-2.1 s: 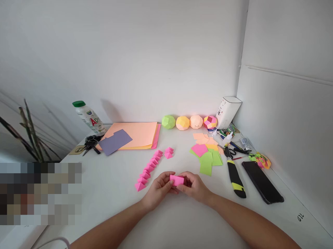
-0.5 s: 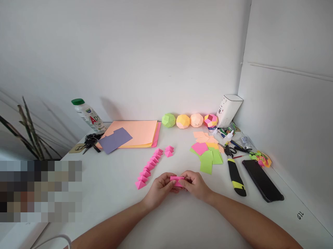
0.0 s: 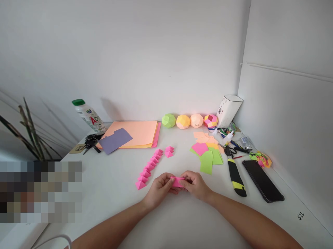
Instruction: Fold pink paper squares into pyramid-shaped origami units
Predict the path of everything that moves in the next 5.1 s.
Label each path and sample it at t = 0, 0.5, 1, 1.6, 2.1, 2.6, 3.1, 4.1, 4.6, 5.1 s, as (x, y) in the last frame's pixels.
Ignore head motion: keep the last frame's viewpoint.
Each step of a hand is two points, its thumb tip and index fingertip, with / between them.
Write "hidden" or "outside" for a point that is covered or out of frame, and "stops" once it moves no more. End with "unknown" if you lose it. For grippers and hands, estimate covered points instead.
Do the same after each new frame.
left hand: (177, 177)/(176, 181) (178, 177)/(175, 184) (179, 182)/(178, 187) (181, 183)/(177, 189) (181, 183)/(179, 184) (177, 180)/(174, 179) (180, 186)/(177, 188) (173, 174)/(171, 181) (176, 176)/(174, 181) (177, 177)/(175, 179)
right hand: (179, 180)/(181, 183) (180, 181)/(181, 184) (180, 182)/(181, 184) (180, 188)/(178, 180) (181, 189)/(177, 178) (186, 179)/(184, 170) (181, 184)/(179, 176) (182, 182)/(181, 173) (181, 182)/(183, 176) (182, 187)/(178, 184)

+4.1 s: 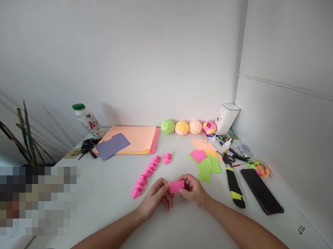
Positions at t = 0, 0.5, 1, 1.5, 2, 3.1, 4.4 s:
left hand: (170, 183)/(168, 190) (173, 185)/(171, 191) (173, 186)/(172, 188) (171, 181)/(171, 191) (172, 182)/(172, 192) (177, 192)/(177, 193) (175, 188)/(174, 192)
right hand: (179, 191)/(178, 182) (178, 192)/(180, 185) (178, 196)/(175, 193) (176, 197)/(172, 185) (177, 194)/(174, 193) (177, 189)/(180, 193) (177, 188)/(179, 184)

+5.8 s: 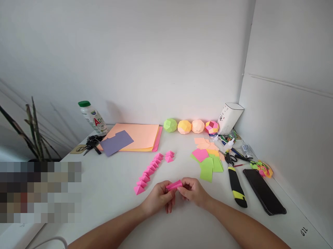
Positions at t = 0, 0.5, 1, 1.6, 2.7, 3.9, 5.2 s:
left hand: (179, 189)/(174, 193) (176, 195)/(175, 195) (176, 196)/(174, 196) (177, 185)/(174, 189) (177, 183)/(173, 191) (173, 180)/(174, 186) (178, 185)/(178, 188)

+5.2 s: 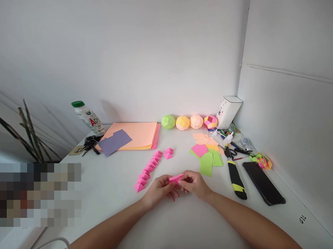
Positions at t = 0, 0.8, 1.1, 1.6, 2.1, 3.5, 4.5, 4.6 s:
left hand: (177, 181)/(178, 184) (178, 180)/(177, 183) (178, 179)/(177, 184) (176, 178)/(177, 182) (177, 180)/(177, 184) (176, 179)/(173, 186) stops

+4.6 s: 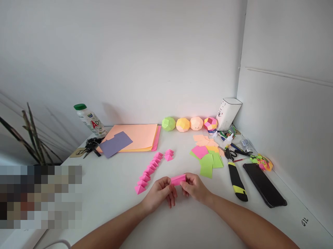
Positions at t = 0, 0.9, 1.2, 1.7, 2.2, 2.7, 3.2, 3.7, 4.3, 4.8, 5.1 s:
pink paper square: (178, 181) (177, 178) (179, 181) (178, 187) (178, 188) (178, 188) (177, 188) (176, 188) (178, 187) (177, 190) (178, 187)
left hand: (177, 183)/(171, 188) (175, 179)/(172, 181) (176, 181)/(178, 190) (177, 183)/(173, 192) (175, 183)/(171, 190) (176, 185)/(171, 190) (178, 186)/(173, 189) (173, 178)/(171, 185) (178, 186)/(175, 187) (175, 187)/(174, 187) (174, 187)/(180, 181)
right hand: (180, 183)/(181, 186) (181, 184)/(179, 181) (179, 182)/(181, 184) (179, 182)/(184, 188) (179, 183)/(184, 190) (180, 182)/(183, 189) (178, 183)/(180, 188) (178, 184)/(179, 188) (178, 185)/(183, 187) (179, 184)/(183, 189) (178, 189)/(184, 193)

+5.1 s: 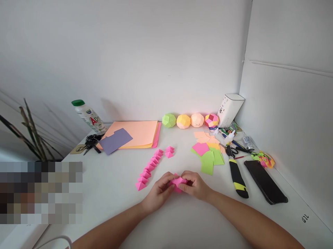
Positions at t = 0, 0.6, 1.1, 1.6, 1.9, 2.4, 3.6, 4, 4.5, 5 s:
left hand: (175, 184)/(180, 178) (176, 186)/(181, 177) (177, 184)/(183, 176) (175, 185)/(180, 175) (175, 185)/(180, 175) (175, 186)/(179, 176) (178, 185)/(180, 193) (177, 184)/(182, 183) stops
right hand: (178, 185)/(185, 190) (179, 183)/(181, 187) (180, 182)/(182, 184) (179, 184)/(182, 188) (179, 184)/(179, 188) (179, 184)/(178, 187) (179, 183)/(180, 184) (179, 182)/(182, 184) (180, 182)/(181, 184) (182, 177)/(180, 183)

